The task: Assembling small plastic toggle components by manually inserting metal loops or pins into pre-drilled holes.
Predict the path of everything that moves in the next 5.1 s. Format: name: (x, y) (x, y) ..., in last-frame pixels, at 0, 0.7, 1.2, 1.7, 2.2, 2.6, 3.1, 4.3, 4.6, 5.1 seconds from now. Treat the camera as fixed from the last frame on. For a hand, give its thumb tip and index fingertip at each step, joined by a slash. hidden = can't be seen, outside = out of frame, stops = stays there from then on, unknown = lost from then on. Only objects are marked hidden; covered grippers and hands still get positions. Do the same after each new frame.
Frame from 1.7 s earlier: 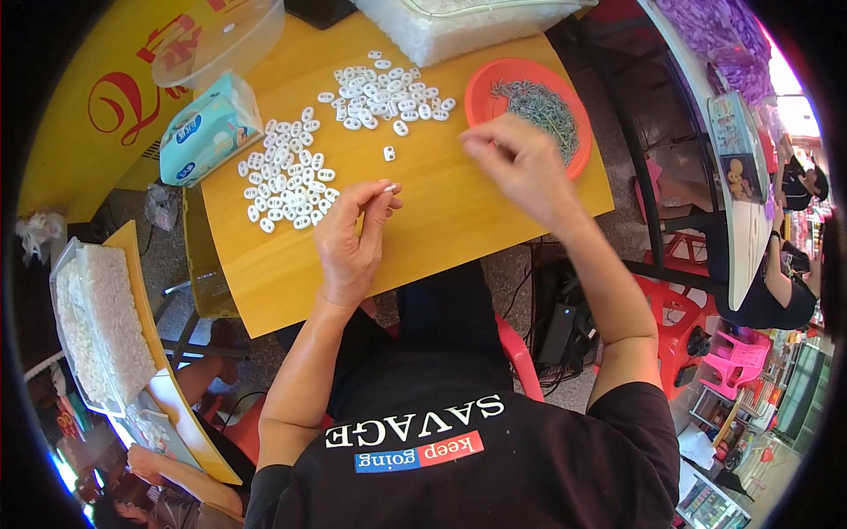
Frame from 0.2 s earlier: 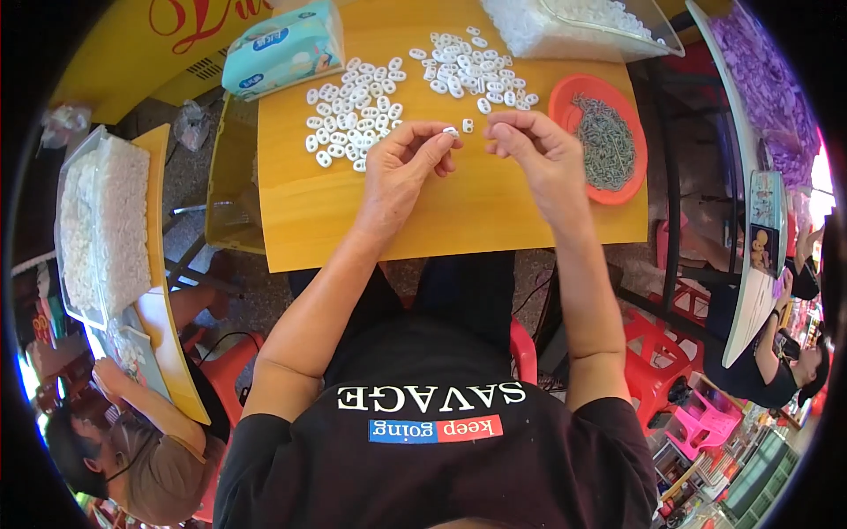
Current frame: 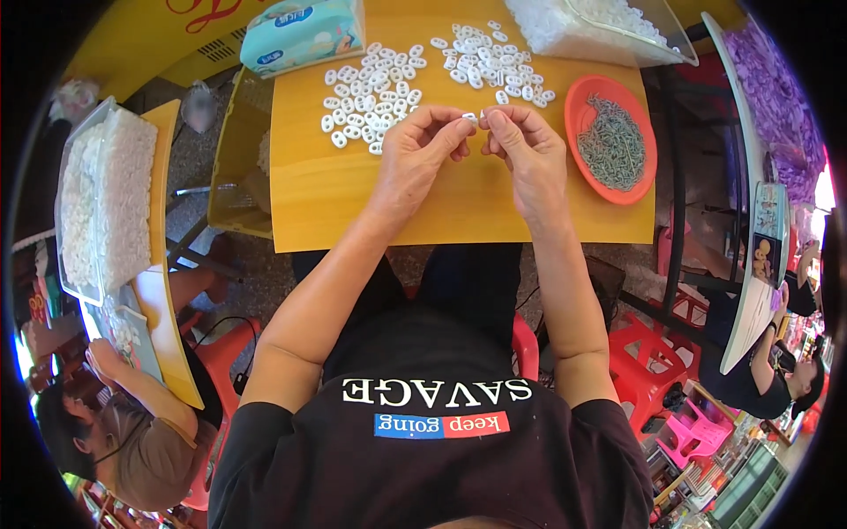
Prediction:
small white plastic toggle insert: (470, 118) (466, 116) (469, 120) (468, 119) (462, 117) (464, 116) (477, 128) (477, 135) (476, 128) (476, 124)
left hand: (465, 123)/(469, 120) (465, 124)/(465, 126) (469, 126)/(468, 130) (469, 125)/(468, 129) (463, 123)/(462, 128) (463, 121)/(462, 127) (476, 134)/(472, 140) (474, 141)/(470, 146) (478, 134)/(474, 137) (475, 130)/(474, 133)
right hand: (497, 116)/(487, 112) (491, 116)/(481, 118) (488, 116)/(480, 120) (488, 113)/(480, 120) (478, 115)/(474, 119) (486, 120)/(493, 112) (491, 135)/(499, 131) (489, 140)/(493, 139) (496, 129)/(498, 130) (504, 102)/(510, 98)

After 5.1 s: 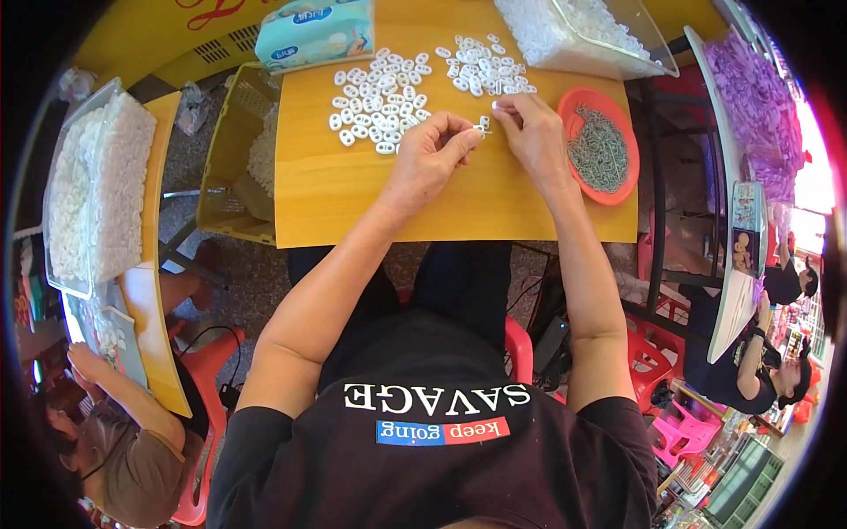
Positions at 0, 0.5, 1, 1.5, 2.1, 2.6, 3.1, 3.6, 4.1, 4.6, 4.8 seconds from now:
small white plastic toggle insert: (478, 128) (477, 127) (473, 125) (472, 125) (470, 125) (497, 130) (443, 171) (326, 166) hidden hidden hidden
white oval plastic toggle shell: (496, 106) (510, 128) (497, 129) (489, 126) (477, 122) (501, 128) (447, 172) (326, 165) hidden hidden hidden
left hand: (477, 133)/(475, 136) (475, 130)/(474, 135) (473, 128)/(472, 134) (472, 127)/(470, 133) (471, 129)/(468, 135) (479, 135)/(486, 131) (444, 175)/(475, 168) (321, 165)/(339, 149) (263, 149)/(239, 123) (476, 169)/(483, 147) (482, 138)/(486, 126)
right hand: (501, 110)/(506, 106) (515, 129)/(519, 122) (502, 132)/(496, 121) (496, 129)/(493, 114) (484, 128)/(480, 114) (514, 132)/(504, 113) (464, 178)/(465, 113) (365, 205)/(374, 133) (483, 132)/(477, 117) (490, 121)/(492, 112) (501, 119)/(498, 119)

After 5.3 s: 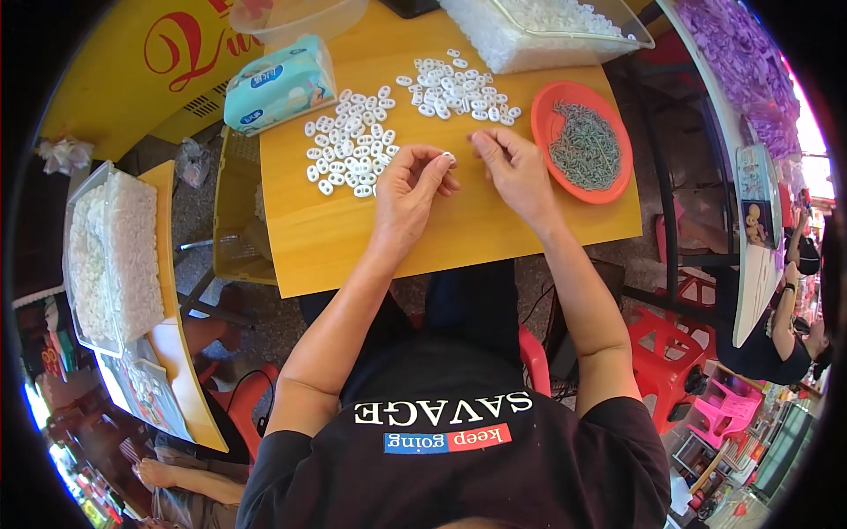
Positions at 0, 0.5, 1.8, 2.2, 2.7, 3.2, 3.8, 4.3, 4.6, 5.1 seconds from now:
thin metal pin: hidden hidden hidden hidden hidden (565, 108) (509, 126) (453, 148) stops
right hand: (476, 140)/(472, 137) (475, 128)/(472, 119) (620, 164)/(611, 158) (566, 126)/(570, 124) (563, 128)/(567, 124) (582, 110)/(570, 107) (470, 134)/(459, 139) (463, 137)/(455, 144) (459, 140)/(455, 145) (451, 145)/(454, 151)

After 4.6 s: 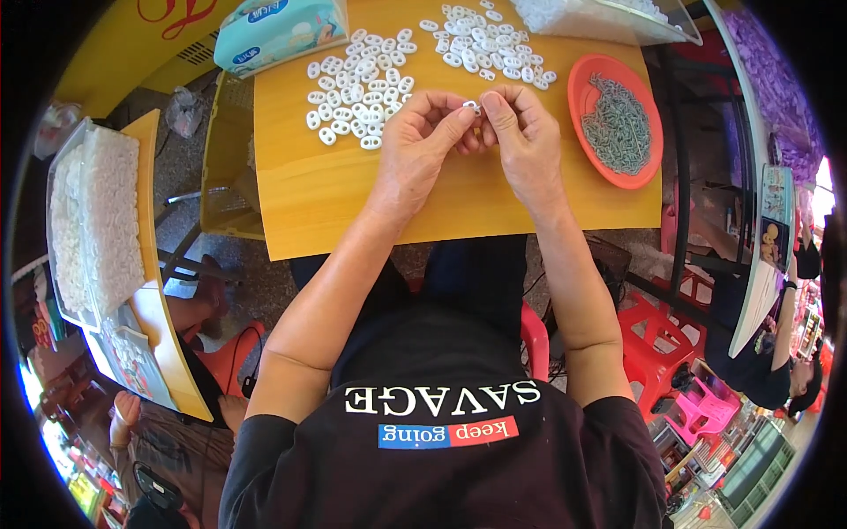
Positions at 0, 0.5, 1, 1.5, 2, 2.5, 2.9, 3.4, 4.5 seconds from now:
white oval plastic toggle shell: hidden hidden hidden hidden hidden (500, 69) (499, 116) (507, 113) (505, 96)
right hand: (488, 95)/(482, 101) (477, 100)/(479, 107) (488, 113)/(496, 104) (490, 123)/(495, 121) (480, 59)/(484, 49) (501, 79)/(502, 64) (510, 123)/(505, 109) (511, 120)/(518, 107) (514, 98)/(502, 87)

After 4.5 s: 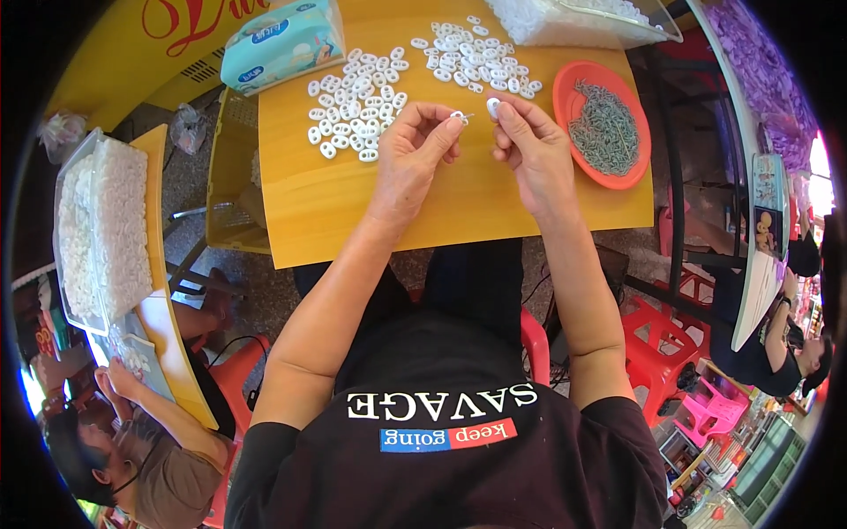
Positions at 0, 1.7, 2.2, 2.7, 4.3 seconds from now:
small white plastic toggle insert: (459, 118) (456, 116) (455, 115) (465, 117) (285, 138)
white oval plastic toggle shell: (494, 107) (476, 108) (466, 110) (470, 114) (285, 137)
left hand: (456, 120)/(454, 120) (456, 120)/(454, 120) (455, 120)/(456, 122) (460, 122)/(464, 122) (296, 141)/(298, 118)
right hand: (502, 108)/(490, 99) (482, 112)/(480, 100) (474, 116)/(471, 106) (479, 121)/(475, 109) (479, 113)/(475, 102)

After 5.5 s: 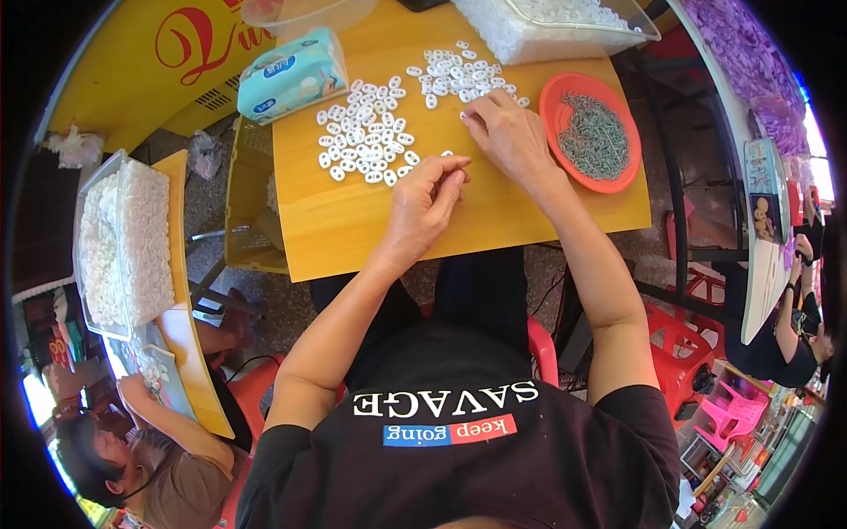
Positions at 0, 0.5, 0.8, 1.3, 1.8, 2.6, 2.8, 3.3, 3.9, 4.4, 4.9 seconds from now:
small white plastic toggle insert: (464, 115) (469, 126) (475, 136) (477, 148) (475, 162) (488, 180) stops
left hand: (459, 176)/(468, 163) (464, 178)/(471, 166) (477, 193)/(483, 181) (470, 171)/(467, 161) (470, 168)/(467, 161) (481, 182)/(484, 178) stops
right hand: (472, 117)/(477, 112) (477, 129)/(481, 120) (481, 139)/(482, 133) (491, 147)/(486, 146) (484, 168)/(483, 166) (585, 136)/(588, 132) (586, 139)/(589, 135) (579, 126)/(579, 121) (574, 127)/(576, 124) (568, 121)/(565, 115) (578, 121)/(579, 118)

